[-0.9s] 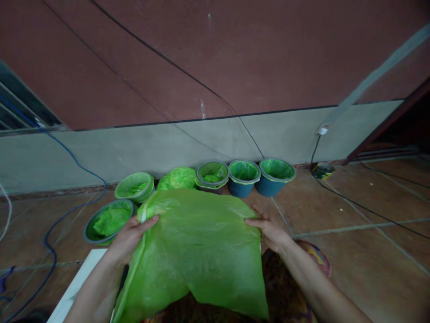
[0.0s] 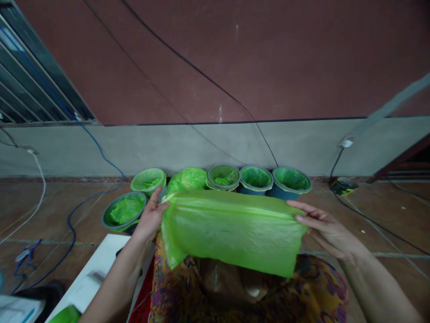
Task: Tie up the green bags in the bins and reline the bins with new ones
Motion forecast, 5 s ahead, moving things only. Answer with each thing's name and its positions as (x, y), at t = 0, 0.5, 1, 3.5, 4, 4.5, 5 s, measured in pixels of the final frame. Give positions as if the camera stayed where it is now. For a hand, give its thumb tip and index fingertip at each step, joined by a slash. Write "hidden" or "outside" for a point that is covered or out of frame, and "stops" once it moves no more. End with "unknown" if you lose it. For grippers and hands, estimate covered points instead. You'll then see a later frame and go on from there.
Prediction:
green plastic bin liner: (232, 231) (230, 218) (234, 202) (231, 220) (225, 217) (218, 214) (211, 213)
left hand: (172, 202)/(162, 186) (174, 206)/(178, 194) (180, 204)/(185, 198) (180, 206)/(174, 201) (172, 209)/(171, 206) (180, 207)/(180, 201) (175, 206)/(178, 204)
right hand: (295, 217)/(287, 203) (288, 227)/(283, 218) (296, 212)/(294, 213) (285, 210)/(286, 197) (281, 216)/(275, 216) (266, 222)/(262, 207) (246, 211)/(247, 215)

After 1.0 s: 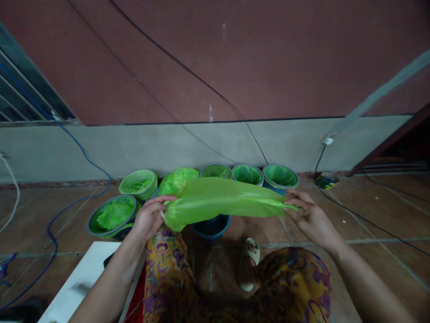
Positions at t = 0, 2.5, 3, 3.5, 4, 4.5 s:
green plastic bin liner: (225, 201) (223, 219) (217, 216) (211, 214) (204, 213) (201, 213)
left hand: (171, 206)/(176, 200) (171, 208)/(166, 203) (163, 212)/(162, 209) (171, 209)/(172, 203) (167, 208)/(169, 206) (189, 205)/(190, 202)
right hand: (285, 208)/(282, 209) (274, 207)/(276, 193) (271, 212)/(266, 213) (257, 219)/(253, 205) (238, 209)/(239, 213) (211, 218)/(211, 210)

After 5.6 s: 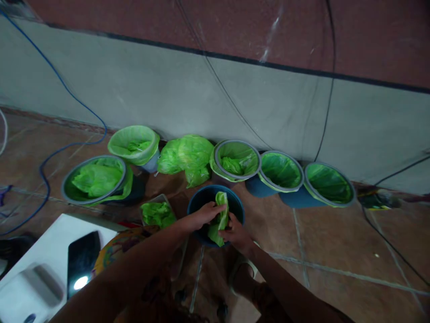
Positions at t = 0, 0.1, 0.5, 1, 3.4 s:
green plastic bin liner: (220, 218) (218, 220) (223, 222) (229, 221) (210, 224)
left hand: (226, 207)/(224, 211) (221, 214)/(221, 217) (198, 199)/(201, 199) (209, 199)/(214, 200) (194, 201)/(199, 199)
right hand: (219, 234)/(223, 215) (215, 234)/(219, 216) (234, 245)/(231, 234) (234, 207)/(235, 200) (221, 212)/(220, 208)

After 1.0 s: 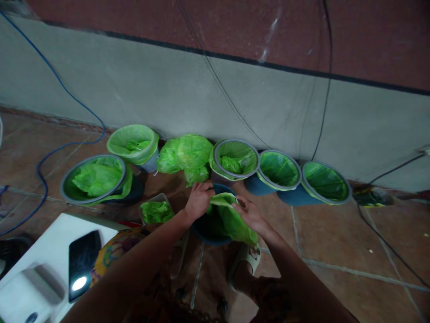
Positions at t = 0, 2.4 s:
green plastic bin liner: (228, 218) (211, 222)
left hand: (209, 197)/(214, 198) (194, 199)/(199, 197)
right hand: (234, 204)/(235, 198) (221, 210)/(220, 206)

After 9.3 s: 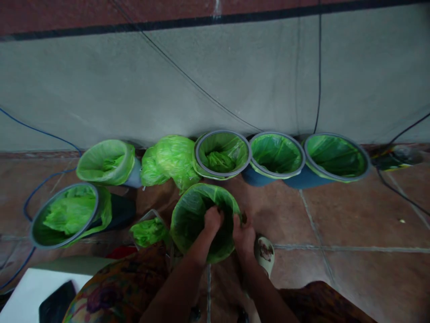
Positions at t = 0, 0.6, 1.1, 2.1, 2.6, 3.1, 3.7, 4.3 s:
green plastic bin liner: (204, 224) (205, 226) (209, 225) (212, 227) (214, 227) (216, 223) (219, 228) (217, 228)
dark blue plastic bin: (205, 224) (206, 225) (210, 225) (212, 227) (214, 227) (216, 223) (218, 228) (217, 228)
left hand: (221, 210)/(220, 209) (217, 200)/(216, 203) (225, 217)/(224, 215) (210, 207)/(208, 209) (201, 192)/(198, 190) (198, 196)/(191, 182) (216, 202)/(212, 202) (208, 207)/(208, 210)
right hand: (239, 214)/(243, 210) (224, 195)/(222, 192) (245, 217)/(245, 212) (225, 194)/(227, 187) (212, 191)/(212, 190) (234, 199)/(234, 198) (230, 184)/(227, 184) (226, 197)/(225, 191)

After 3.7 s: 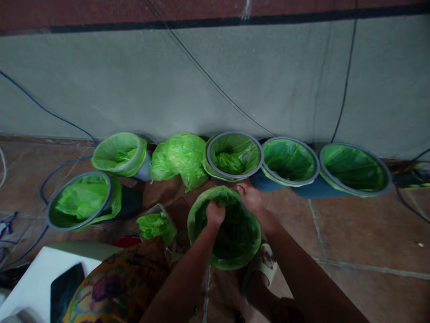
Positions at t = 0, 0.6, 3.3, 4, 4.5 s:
gray bin rim ring: (234, 154) (234, 154) (223, 223) stops
left hand: (224, 203)/(220, 202) (216, 207)/(215, 210) (194, 211)/(191, 211) (194, 221)/(194, 222) (194, 221)/(195, 220)
right hand: (239, 187)/(237, 186) (234, 199)/(233, 192) (256, 234)/(258, 241) (254, 234)/(255, 240) (254, 237)/(253, 243)

